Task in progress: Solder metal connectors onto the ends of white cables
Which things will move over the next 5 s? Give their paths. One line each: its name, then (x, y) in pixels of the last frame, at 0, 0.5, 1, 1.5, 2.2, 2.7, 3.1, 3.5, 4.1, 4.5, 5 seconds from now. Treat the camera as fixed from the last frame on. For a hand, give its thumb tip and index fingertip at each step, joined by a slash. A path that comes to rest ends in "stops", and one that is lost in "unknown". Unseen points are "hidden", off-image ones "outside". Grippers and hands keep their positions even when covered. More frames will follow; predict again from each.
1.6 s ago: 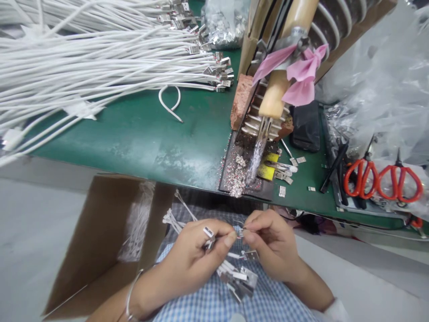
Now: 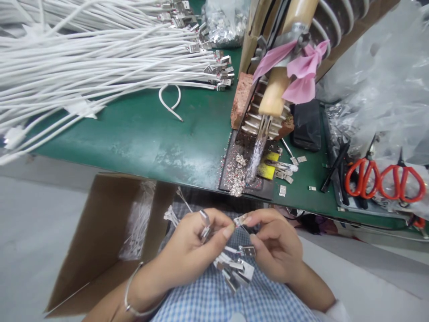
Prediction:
bunch of white cables with metal connectors: (218, 251) (221, 247) (224, 228) (227, 220) (227, 220) (226, 222) (226, 229) (227, 231) (227, 224) (227, 224) (224, 228)
thin solder wire: (247, 232) (248, 229) (252, 209) (254, 200) (254, 201) (253, 200) (252, 210) (254, 208) (254, 201) (253, 201) (251, 207)
left hand: (229, 227)/(231, 237) (227, 224)/(231, 232) (233, 202)/(235, 211) (237, 194)/(239, 201) (235, 193)/(238, 202) (235, 195)/(237, 204) (233, 204)/(237, 213) (235, 204)/(238, 212) (237, 198)/(240, 203) (238, 198)/(241, 203) (238, 204)/(237, 213)
right hand: (254, 238)/(255, 247) (256, 235)/(259, 247) (260, 217)/(264, 230) (264, 210)/(266, 222) (262, 212)/(265, 221) (260, 213)/(263, 221) (260, 221)/(264, 229) (261, 217)/(265, 226) (259, 210)/(264, 219) (258, 207)/(262, 217) (257, 214)/(262, 226)

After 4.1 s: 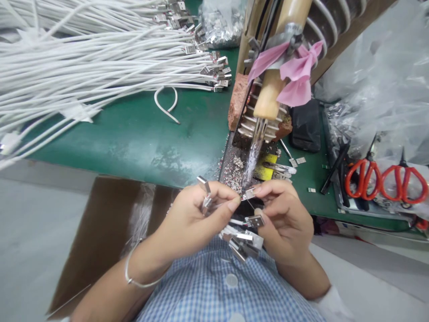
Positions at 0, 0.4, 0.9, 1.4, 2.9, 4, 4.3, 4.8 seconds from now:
left hand: (234, 202)/(237, 208) (236, 202)/(238, 207) (235, 208)/(234, 217) (232, 210)/(233, 222) (234, 195)/(234, 217) (235, 199)/(232, 224) stops

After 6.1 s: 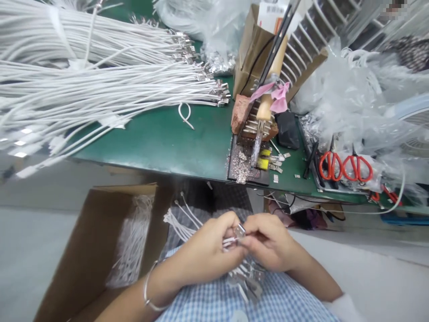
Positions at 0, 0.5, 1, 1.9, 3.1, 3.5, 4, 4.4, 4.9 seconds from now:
bunch of white cables with metal connectors: (228, 261) (239, 242) (245, 226) (241, 221) (236, 195) (237, 190) (238, 190) (237, 191) (237, 199)
thin solder wire: (245, 234) (259, 219) (265, 203) hidden (253, 178) (253, 175) (253, 175) (253, 176) (252, 183)
left hand: (241, 248)/(235, 245) (245, 229)/(248, 237) (247, 210)/(248, 221) (241, 215)/(246, 217) (239, 181)/(239, 188) (239, 179)/(240, 185) (240, 178)/(241, 184) (240, 177)/(239, 185) (239, 184)/(239, 192)
right hand: (241, 243)/(240, 246) (265, 232)/(261, 224) (269, 210)/(265, 199) (259, 203)/(257, 204) (259, 184)/(262, 182) (258, 180)/(261, 178) (258, 179)/(260, 177) (257, 181)/(260, 180) (258, 187)/(261, 186)

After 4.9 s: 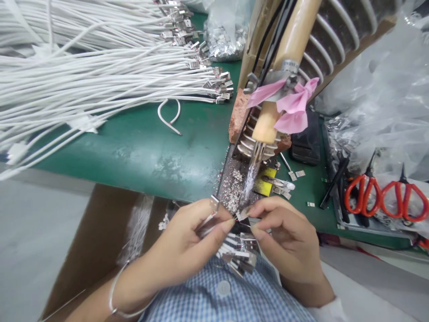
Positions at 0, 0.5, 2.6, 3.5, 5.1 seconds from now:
bunch of white cables with metal connectors: (220, 248) (219, 271) (201, 283) (207, 277) (205, 283)
red-handled scissors: (363, 190) (363, 190) (364, 209) (262, 272) (364, 205)
left hand: (228, 222)/(227, 233) (229, 247)/(228, 258) (218, 254)/(216, 267) (220, 247)/(219, 256) (224, 251)/(226, 261)
right hand: (254, 229)/(256, 235) (260, 239)/(259, 235) (341, 220)/(353, 204) (268, 280)/(255, 260) (349, 212)/(358, 208)

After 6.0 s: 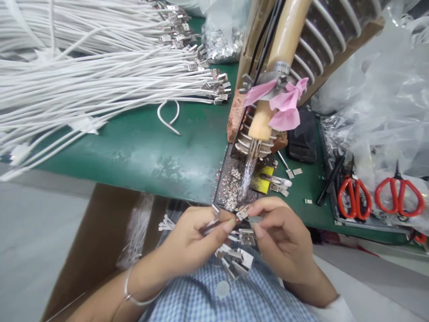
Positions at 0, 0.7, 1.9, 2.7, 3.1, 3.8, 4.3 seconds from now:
bunch of white cables with metal connectors: (219, 248) (219, 241) (219, 242) (219, 243) (218, 243) (217, 236) (217, 236)
thin solder wire: (248, 222) (247, 213) stops
left hand: (233, 224)/(234, 240) (234, 215)/(231, 231) (235, 217)/(227, 240) (234, 217)/(225, 223) (234, 218)/(225, 225) (234, 211)/(223, 217) (235, 212)/(224, 218)
right hand: (256, 228)/(255, 235) (254, 220)/(255, 225) (252, 220)/(253, 226) (252, 219)/(254, 228) (251, 220)/(253, 227) (249, 220)/(253, 226) (248, 219)/(250, 226)

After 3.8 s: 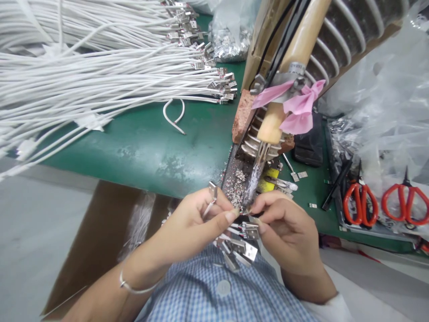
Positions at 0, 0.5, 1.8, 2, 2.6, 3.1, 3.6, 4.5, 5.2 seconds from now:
bunch of white cables with metal connectors: (222, 238) (221, 238) (222, 251) (222, 251) (223, 274) (221, 278) (222, 271) (218, 272) (218, 272)
thin solder wire: (250, 216) (250, 216) hidden hidden (246, 242) (245, 241) (247, 237) hidden hidden
left hand: (239, 213)/(227, 219) (240, 215)/(228, 220) (240, 225)/(229, 231) (240, 227)/(228, 232) (243, 265)/(233, 272) (243, 261)/(235, 271) (236, 252)/(240, 265) (232, 240)/(234, 254) (232, 245)/(239, 253)
right hand: (254, 223)/(259, 230) (253, 222)/(256, 230) (255, 232)/(257, 238) (257, 232)/(258, 240) (249, 247)/(245, 247) (249, 245)/(249, 246) (249, 240)/(251, 242) (250, 259)/(232, 236) (253, 270)/(232, 250)

